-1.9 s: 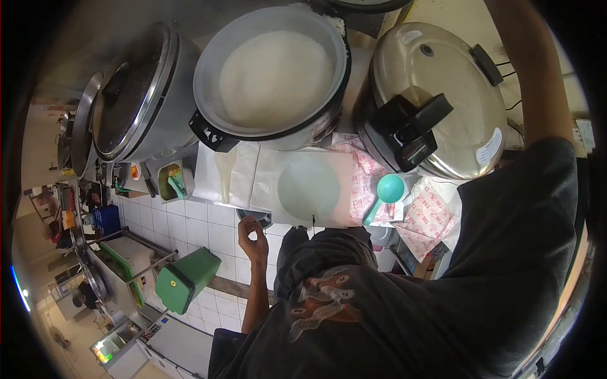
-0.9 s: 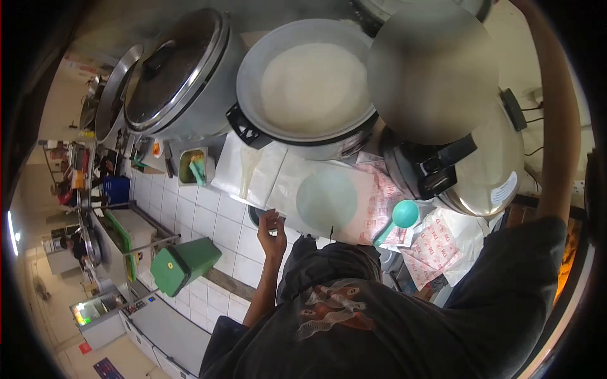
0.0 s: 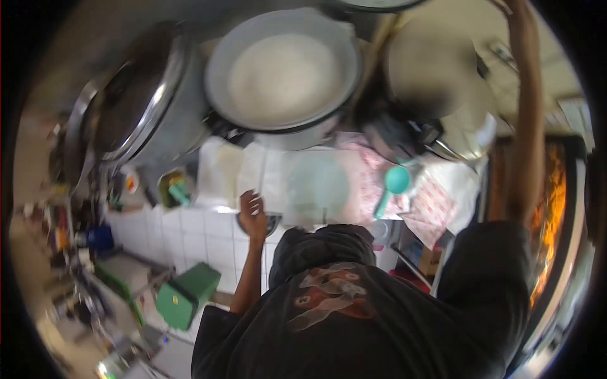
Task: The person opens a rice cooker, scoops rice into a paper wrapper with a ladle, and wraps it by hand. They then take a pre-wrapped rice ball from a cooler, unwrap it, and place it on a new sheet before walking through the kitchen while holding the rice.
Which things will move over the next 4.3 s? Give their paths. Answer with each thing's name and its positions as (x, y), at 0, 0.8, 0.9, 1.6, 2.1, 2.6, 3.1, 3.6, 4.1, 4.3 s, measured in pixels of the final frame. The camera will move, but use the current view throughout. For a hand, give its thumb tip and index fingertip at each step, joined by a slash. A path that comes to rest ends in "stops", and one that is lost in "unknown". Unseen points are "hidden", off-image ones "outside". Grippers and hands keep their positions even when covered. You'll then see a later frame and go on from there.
teal plastic rice ladle: (395, 184) (401, 181) (395, 182) (285, 38) (289, 62) (264, 41) (258, 75) (298, 77) (284, 52) (290, 38)
left hand: (260, 199)/(255, 192) (313, 213)/(315, 197) (314, 210)/(315, 195) (244, 152)/(211, 141) (242, 150)/(221, 141) stops

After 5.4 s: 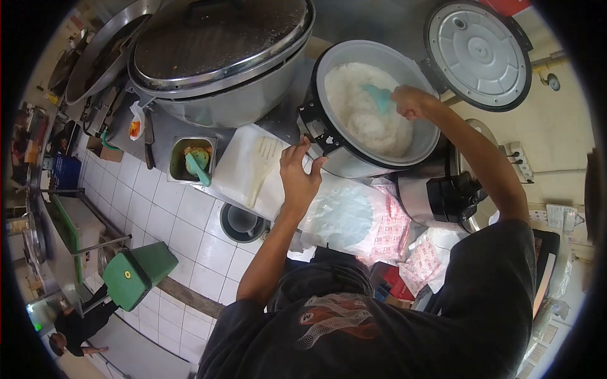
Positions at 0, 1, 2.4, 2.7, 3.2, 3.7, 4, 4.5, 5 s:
teal plastic rice ladle: (379, 98) (376, 92) (368, 119) (358, 120) (377, 94) (379, 108) (352, 113) (348, 112) (375, 97)
left hand: (323, 158)/(310, 143) (324, 160)/(309, 142) (324, 176)/(311, 138) (322, 178)/(311, 138) (318, 175)/(311, 138) stops
right hand: (395, 99)/(395, 103) (402, 101)/(401, 108) (387, 126)/(393, 123) (377, 122)/(384, 120) (399, 112)/(400, 95) (403, 114)/(406, 113) (370, 122)/(374, 129) (367, 119)/(372, 114) (401, 109)/(399, 108)

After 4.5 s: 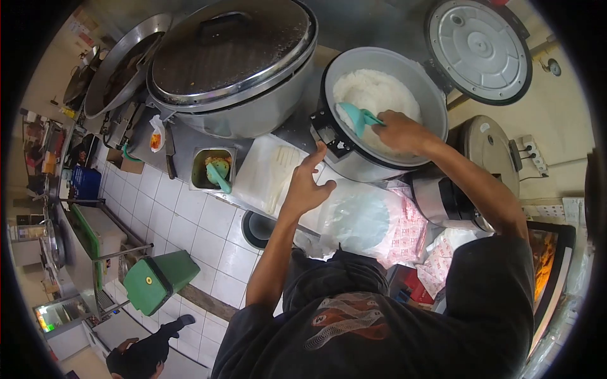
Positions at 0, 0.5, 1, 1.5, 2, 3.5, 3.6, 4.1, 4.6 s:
teal plastic rice ladle: (357, 117) (381, 101) (380, 99) (396, 118) (363, 120) (389, 91) (392, 102) (371, 123) (360, 122)
right hand: (375, 123)/(380, 118) (406, 110)/(404, 110) (408, 117)/(407, 99) (420, 120)/(420, 120) (387, 121)/(385, 126) (414, 108)/(414, 92) (417, 112)/(416, 98) (398, 124)/(394, 128) (387, 125)/(387, 136)

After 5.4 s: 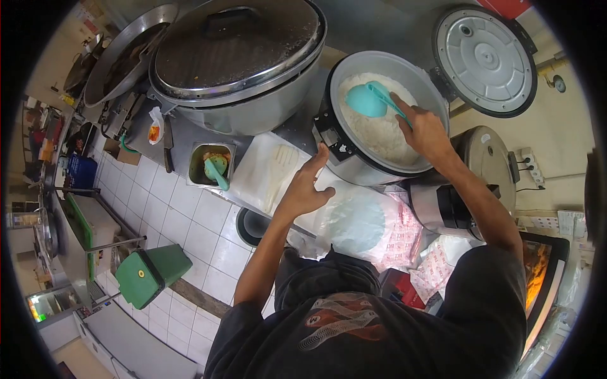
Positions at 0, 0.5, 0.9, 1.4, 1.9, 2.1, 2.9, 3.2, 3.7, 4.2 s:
teal plastic rice ladle: (370, 99) (394, 120) (362, 123) (359, 120) (385, 101) (386, 100) (385, 111) (388, 115) (399, 104) (454, 160)
left hand: (331, 190)/(324, 141) (331, 191)/(327, 145) (333, 191)/(328, 145) (333, 192)/(326, 144) (333, 189)/(326, 144) (334, 190)/(325, 145) (337, 190)/(325, 144) (336, 190)/(325, 144) (336, 188)/(327, 144) (329, 188)/(319, 155)
right hand: (400, 119)/(395, 94) (419, 121)/(419, 116) (385, 126)/(383, 131) (382, 127)/(379, 132) (413, 119)/(411, 109) (412, 121)/(412, 102) (410, 116)/(409, 108) (419, 118)/(415, 112) (433, 119)/(436, 115) (467, 196)/(460, 197)

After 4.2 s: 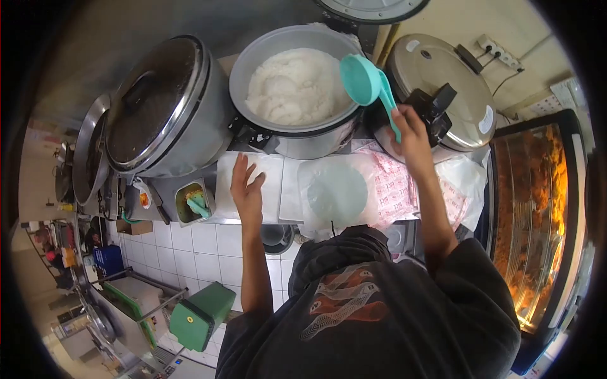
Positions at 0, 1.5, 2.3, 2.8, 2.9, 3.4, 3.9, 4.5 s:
teal plastic rice ladle: (367, 84) (394, 179) stops
white paper-wrapped rice ball: hidden hidden (496, 348) (497, 346) (497, 349) (489, 374) (405, 340) (359, 297)
left hand: (263, 177)/(241, 154) (339, 271)/(347, 261) (423, 331)/(430, 326) (433, 337)/(439, 333) (435, 337)/(440, 333) (443, 343)/(449, 336) (403, 338)/(404, 323) (365, 298)/(364, 286)
right hand: (394, 112)/(391, 117) (358, 323)/(358, 320) (497, 347)/(497, 352) (496, 344)/(498, 346) (497, 348)/(500, 349) (490, 377)/(495, 368) (418, 346)/(419, 333) (375, 293)/(375, 286)

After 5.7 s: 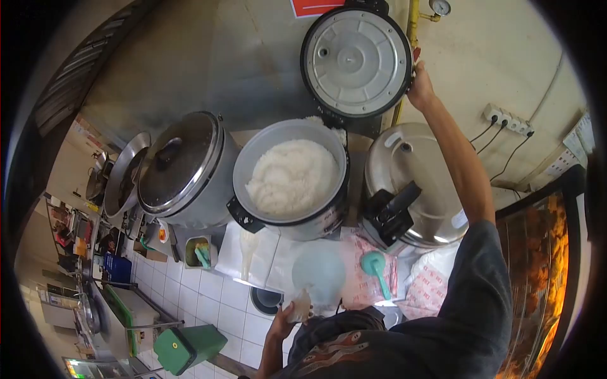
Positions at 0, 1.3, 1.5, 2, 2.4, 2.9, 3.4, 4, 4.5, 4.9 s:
hinged round rice cooker lid: (356, 63) (313, 73) (280, 172) (287, 175) (305, 202) stops
white paper-wrapped rice ball: (299, 306) (292, 305) (287, 307) (242, 320) (274, 316) (341, 356) (322, 347) (343, 352) (327, 362) (325, 346)
left hand: (289, 302)/(304, 299) (286, 300)/(292, 296) (278, 302)/(292, 295) (222, 321)/(242, 304) (253, 310)/(274, 302) (335, 345)/(351, 346) (318, 336)/(338, 330) (334, 345)/(344, 334) (326, 351)/(345, 350) (316, 338)/(329, 334)
right hand: (422, 59)/(402, 60) (303, 31)/(292, 6) (243, 141)/(221, 127) (231, 203)/(224, 182) (266, 330)/(288, 308) (326, 368)/(347, 365) (316, 366)/(325, 369) (334, 361)/(352, 352) (330, 368)/(345, 363) (340, 355)/(339, 353)

